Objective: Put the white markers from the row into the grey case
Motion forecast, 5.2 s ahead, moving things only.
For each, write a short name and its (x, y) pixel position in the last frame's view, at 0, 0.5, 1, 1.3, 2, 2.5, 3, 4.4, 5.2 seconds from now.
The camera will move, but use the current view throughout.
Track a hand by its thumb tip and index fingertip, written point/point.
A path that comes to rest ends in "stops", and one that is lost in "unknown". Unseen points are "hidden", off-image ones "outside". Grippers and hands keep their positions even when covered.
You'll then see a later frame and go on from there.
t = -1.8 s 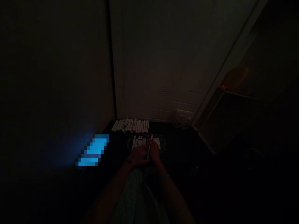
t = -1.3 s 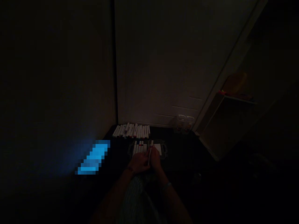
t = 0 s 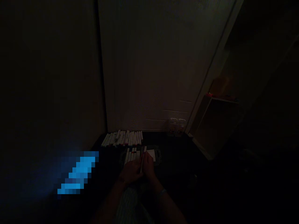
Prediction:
left hand: (142, 171)/(144, 161) (142, 172)/(144, 162) (142, 172)/(143, 165) (142, 170)/(143, 166) (142, 169)/(142, 164) (142, 167)/(141, 164) stops

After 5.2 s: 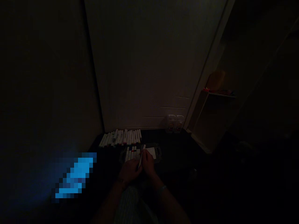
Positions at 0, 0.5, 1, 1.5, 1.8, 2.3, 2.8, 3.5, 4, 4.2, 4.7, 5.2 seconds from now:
right hand: (145, 151)/(141, 154) (144, 151)/(141, 155) (144, 151)/(140, 154) (144, 151)/(139, 154) (144, 151)/(139, 154) (144, 151)/(139, 154) (144, 151)/(139, 154) (146, 151)/(139, 155) (146, 151)/(140, 155) (146, 151)/(140, 154) (144, 151)/(140, 153) (144, 151)/(147, 143)

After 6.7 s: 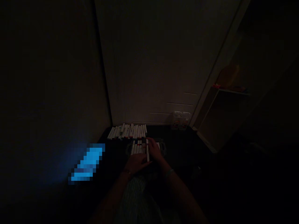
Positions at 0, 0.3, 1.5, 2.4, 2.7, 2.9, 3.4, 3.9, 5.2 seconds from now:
left hand: (151, 161)/(147, 161) (151, 163)/(149, 154) (151, 163)/(147, 159) (151, 162)/(147, 159) (151, 162)/(148, 158) (150, 161)/(148, 157) (150, 161)/(148, 156) (150, 160)/(148, 157) (150, 160)/(145, 152)

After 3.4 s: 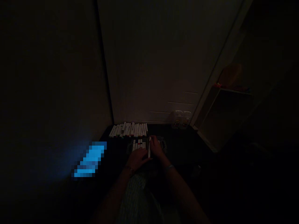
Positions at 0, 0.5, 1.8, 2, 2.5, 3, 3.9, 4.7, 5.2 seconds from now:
left hand: (150, 159)/(148, 154) (151, 158)/(148, 155) (150, 158)/(146, 150) (150, 157)/(144, 144) (149, 155)/(143, 144) (148, 155)/(142, 144) (148, 154)/(149, 148) (141, 151)/(145, 146) (142, 150)/(146, 146)

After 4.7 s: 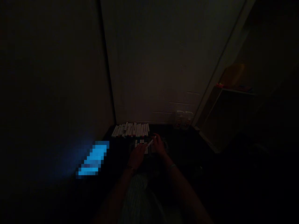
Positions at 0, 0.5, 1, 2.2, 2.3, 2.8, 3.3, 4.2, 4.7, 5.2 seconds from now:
white marker: (151, 142) (151, 142) (150, 145) (151, 144) (151, 144) (151, 147) (151, 148) stops
left hand: (143, 151)/(148, 146) (144, 150)/(148, 146) (147, 152)/(148, 146) (146, 151)/(145, 152) (147, 151)/(146, 152) (150, 154)/(146, 154) (151, 156)/(148, 154) (145, 149)/(145, 144) (145, 149)/(145, 145) (153, 160)/(148, 151)

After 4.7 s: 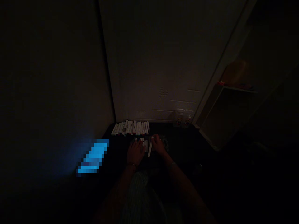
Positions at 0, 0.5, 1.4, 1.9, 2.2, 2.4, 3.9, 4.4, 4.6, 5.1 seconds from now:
white marker: (150, 147) (151, 148) (150, 146) (153, 145) (155, 143) (156, 143) (154, 142) (153, 141) (152, 139) (146, 145)
left hand: (145, 147)/(145, 142) (153, 158)/(148, 149) (152, 157)/(150, 149) (152, 156)/(150, 151) (149, 151)/(149, 148) (149, 150)/(149, 149) (145, 147)/(145, 145) (147, 151)/(147, 148) (149, 152)/(144, 144) (143, 147)/(144, 142)
right hand: (152, 138)/(152, 137) (153, 138)/(152, 136) (152, 138)/(151, 133) (156, 139)/(157, 134) (162, 138)/(163, 135) (162, 140)/(165, 135) (160, 141)/(165, 134) (153, 143)/(153, 136) (154, 143)/(151, 139) (150, 146)/(149, 151)

